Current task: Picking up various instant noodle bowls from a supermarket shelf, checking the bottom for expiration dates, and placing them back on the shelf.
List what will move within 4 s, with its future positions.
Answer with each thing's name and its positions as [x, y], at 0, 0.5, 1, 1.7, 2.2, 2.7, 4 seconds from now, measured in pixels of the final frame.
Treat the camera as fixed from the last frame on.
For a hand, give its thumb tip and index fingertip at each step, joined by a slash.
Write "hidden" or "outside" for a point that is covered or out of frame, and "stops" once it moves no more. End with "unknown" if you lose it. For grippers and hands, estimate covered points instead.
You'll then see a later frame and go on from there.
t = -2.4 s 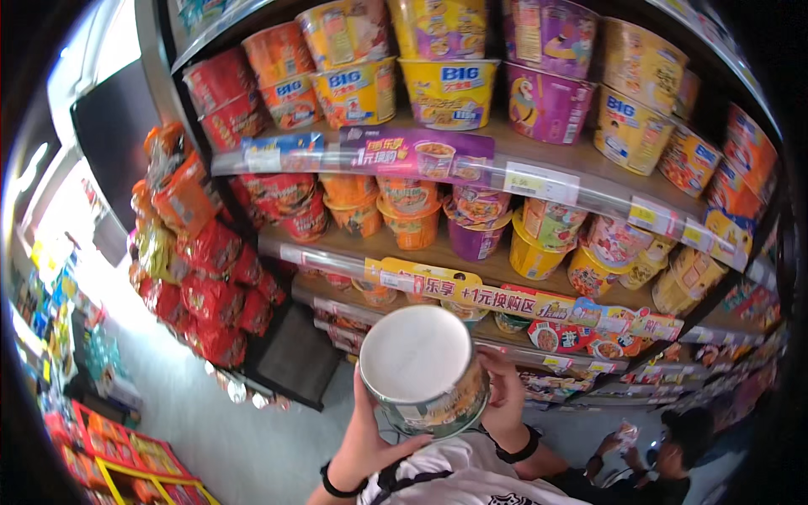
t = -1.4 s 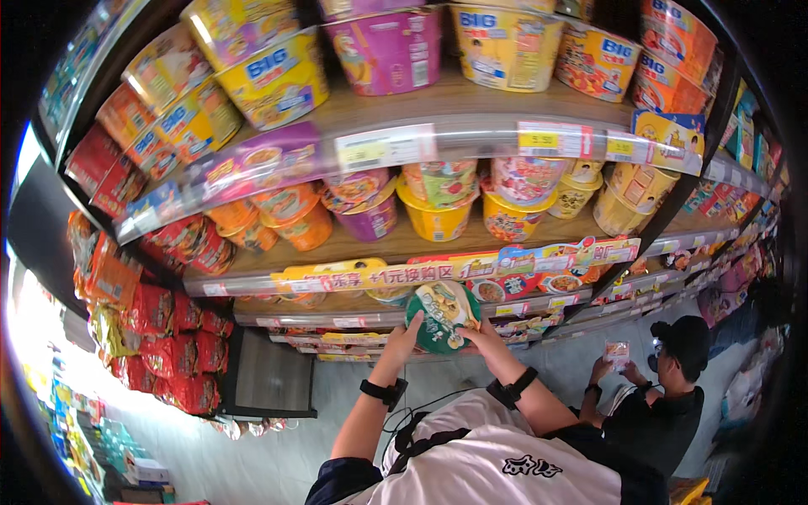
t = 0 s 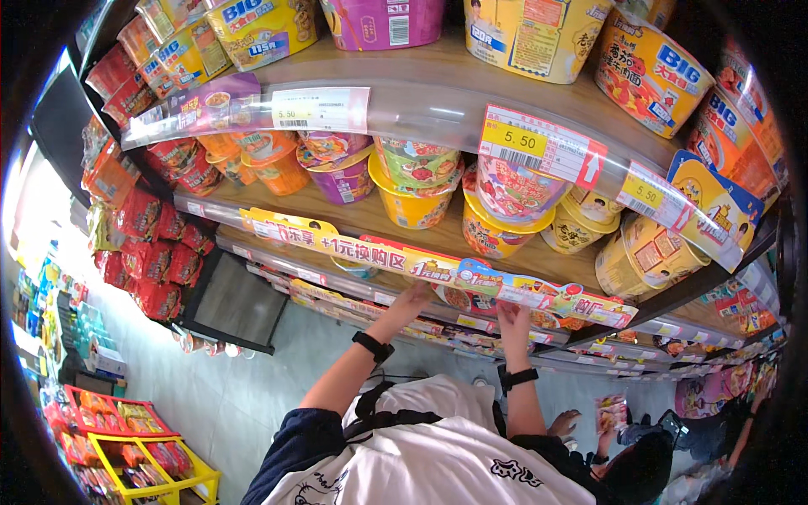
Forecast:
red ribbed plastic noodle bowl: [465, 298] [457, 317] [410, 352] [356, 313] [361, 287] [382, 336] [471, 305]
left hand: [433, 300]/[433, 286] [417, 321]/[424, 305] [324, 344]/[360, 301] [278, 379]/[253, 285] [324, 382]/[263, 299] [329, 345]/[334, 299] [466, 308]/[468, 294]
right hand: [503, 306]/[515, 297] [493, 342]/[494, 331] [471, 339]/[482, 297] [462, 380]/[460, 322] [480, 320]/[472, 280] [459, 334]/[442, 315] [503, 294]/[494, 291]

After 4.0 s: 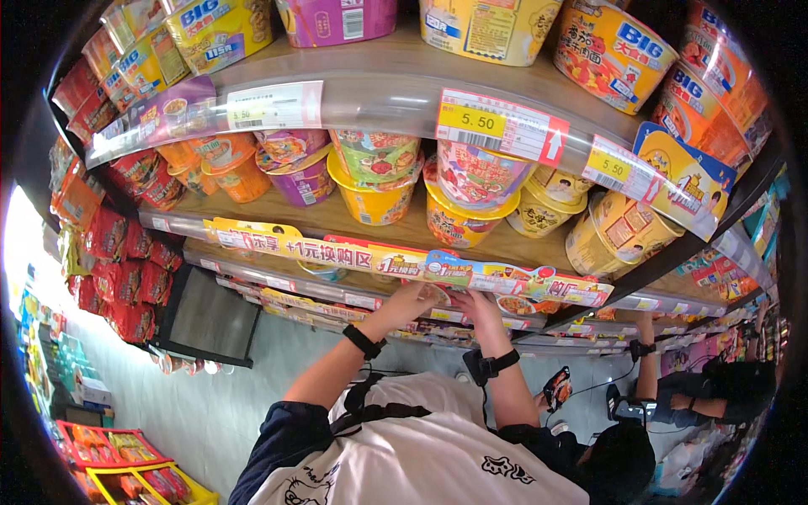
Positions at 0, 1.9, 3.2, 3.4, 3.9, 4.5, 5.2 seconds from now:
red ribbed plastic noodle bowl: [444, 297] hidden [424, 296] stops
orange ribbed plastic noodle bowl: [526, 306] [420, 326] [443, 334] [484, 323] [518, 308] hidden hidden
yellow and pink noodle cup: [481, 175] [481, 175] [481, 175] [481, 175] [481, 175] [481, 175] [499, 196]
left hand: [439, 300]/[440, 286] [339, 350]/[361, 285] [403, 330]/[409, 319] [441, 326]/[445, 310] [490, 330]/[494, 312] [423, 288]/[433, 249] [440, 247]/[425, 168]
right hand: [476, 283]/[466, 280] [504, 314]/[521, 295] [483, 338]/[483, 312] [517, 336]/[526, 313] [548, 320]/[562, 304] [499, 307]/[495, 293] [532, 252]/[563, 213]

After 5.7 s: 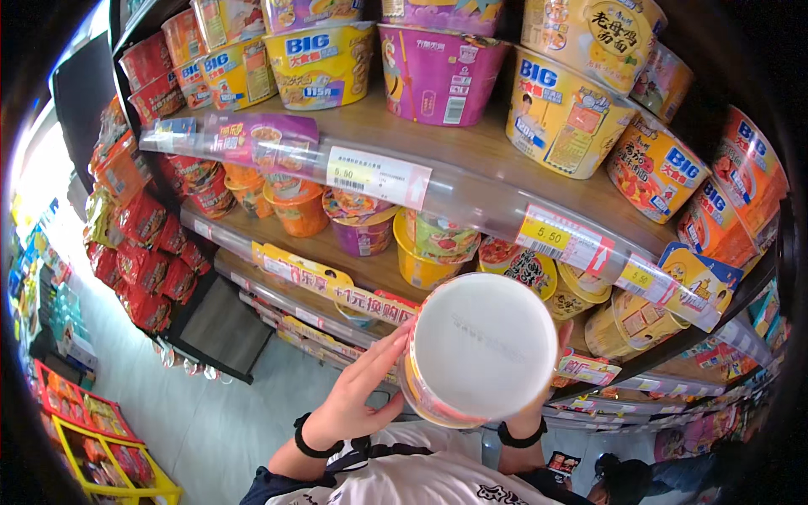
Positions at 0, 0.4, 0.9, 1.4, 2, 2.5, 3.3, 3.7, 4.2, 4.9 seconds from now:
yellow and pink noodle cup: [480, 350] [456, 380] [440, 345] [552, 290] [524, 269] stops
yellow and green noodle cup: [442, 237] [442, 237] [442, 237] [442, 237] [442, 237] [437, 229] [380, 364] [358, 386] [381, 354] [425, 238]
left hand: [404, 397]/[411, 333] [398, 400]/[386, 351] [381, 383]/[372, 351] [509, 329]/[492, 256] [426, 251]/[417, 215] [403, 222]/[399, 189] [340, 362]/[323, 312] [292, 361]/[309, 315] [346, 360]/[324, 313] [389, 269]/[389, 237]
right hand: [488, 387]/[527, 331] [523, 378]/[517, 325] [482, 419]/[508, 334] [578, 336]/[583, 297] [483, 320]/[502, 272] [465, 253]/[494, 219] [436, 364]/[440, 319] [415, 385]/[415, 329] [420, 368]/[432, 310] [475, 281]/[481, 241]

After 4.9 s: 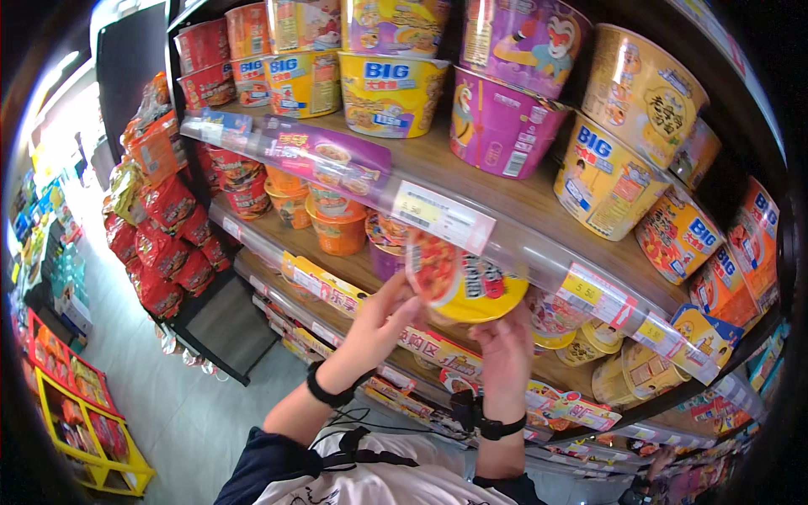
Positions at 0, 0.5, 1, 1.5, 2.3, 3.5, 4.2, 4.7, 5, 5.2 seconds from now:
purple instant noodle cup: [388, 232] [388, 232] [391, 241] [367, 253] [271, 320] [383, 232] stops
orange instant noodle cup: [336, 203] [336, 203] [336, 203] [336, 203] [336, 203] [336, 203] [336, 203] [329, 201] [305, 219] [295, 250]
left hand: [426, 303]/[427, 272] [412, 275]/[412, 245] [388, 203]/[399, 199] [313, 287]/[328, 258] [214, 293]/[232, 258] [361, 237]/[362, 220] [304, 189]/[309, 177] [301, 162]/[323, 164] [269, 223]/[291, 211] [263, 257]/[284, 242]
right hand: [506, 322]/[511, 286] [460, 329]/[479, 285] [405, 242]/[425, 223] [367, 306]/[432, 274] [299, 324]/[326, 273] [411, 250]/[431, 235] [345, 221]/[354, 207] [331, 206]/[354, 189] [306, 261]/[342, 227] [298, 288]/[329, 252]

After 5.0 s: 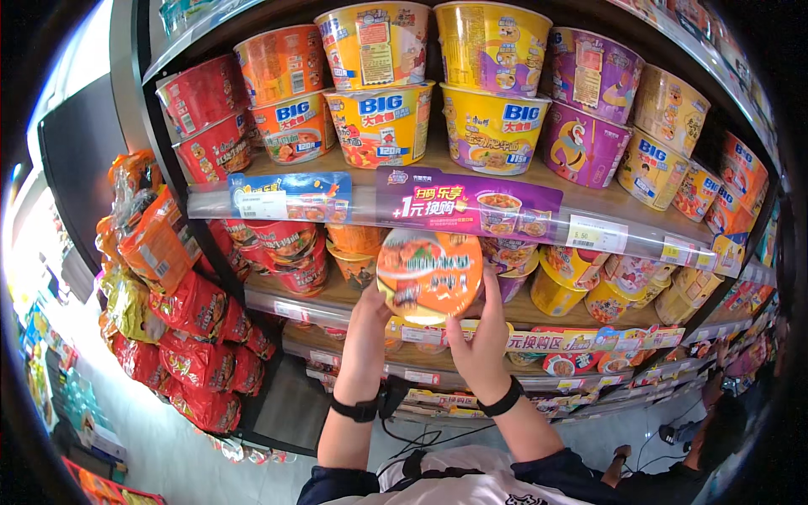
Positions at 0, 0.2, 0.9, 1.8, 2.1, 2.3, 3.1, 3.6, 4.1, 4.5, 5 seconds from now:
orange instant noodle cup: [429, 274] [430, 309] [415, 379] [426, 368] [416, 323] [422, 320] [431, 273] [433, 241] [434, 249] stops
orange instant noodle cup: [355, 240] [355, 240] [355, 240] [355, 240] [355, 240] [355, 240] [355, 240] [355, 240] [366, 237] [362, 240] [325, 336]
left hand: [389, 293]/[398, 271] [395, 332]/[402, 307] [393, 402]/[353, 378] [401, 387]/[369, 369] [396, 376]/[368, 355] [398, 369]/[372, 350] [411, 304]/[378, 281] [432, 250]/[415, 219] [343, 222]/[331, 209] [347, 227]/[330, 210] [329, 386]/[283, 364]
right hand: [460, 316]/[493, 270] [463, 345]/[494, 298] [451, 389]/[467, 326] [458, 353]/[458, 321] [451, 366]/[467, 297] [452, 365]/[470, 298] [455, 293]/[463, 260] [458, 257]/[455, 231] [384, 248]/[384, 222] [368, 246]/[378, 219] [376, 344]/[374, 303]

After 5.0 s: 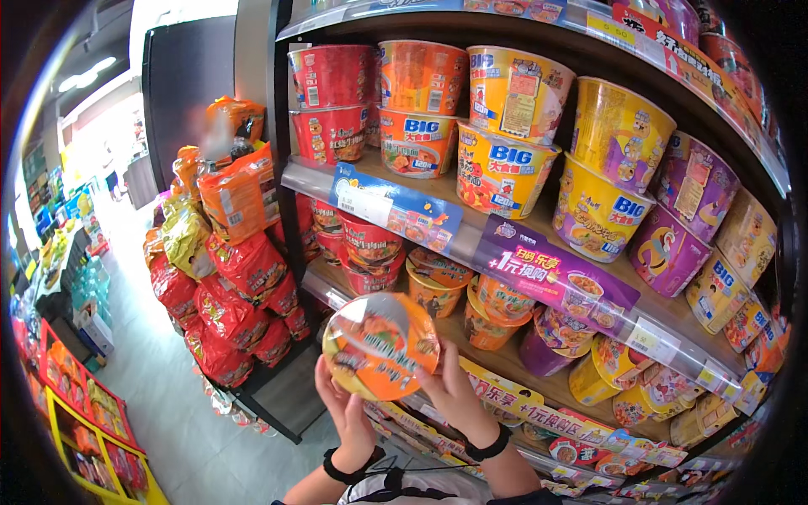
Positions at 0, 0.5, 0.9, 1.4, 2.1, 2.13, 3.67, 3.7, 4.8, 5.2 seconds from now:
orange instant noodle cup: [381, 346] [446, 400] [442, 410] [421, 317] [425, 266] [421, 267] [413, 251] stops
red instant noodle cup: [371, 240] [371, 240] [371, 240] [371, 240] [371, 240] [371, 240] [327, 322] [334, 327] [345, 359] [331, 298]
left hand: [362, 391]/[324, 354] [430, 437]/[371, 402] [445, 454]/[423, 393] [387, 332]/[394, 321] [418, 299]/[422, 263] [413, 304]/[421, 269] [306, 344]/[275, 297] [312, 354]/[276, 304] [314, 389]/[297, 338] [305, 336]/[304, 315]
right hand: [423, 370]/[433, 332] [478, 413]/[499, 346] [474, 392]/[473, 352] [442, 370]/[469, 314] [438, 293]/[467, 274] [435, 293]/[465, 272] [358, 323]/[373, 293] [368, 318]/[374, 296] [355, 304]/[341, 281] [346, 334]/[374, 275]

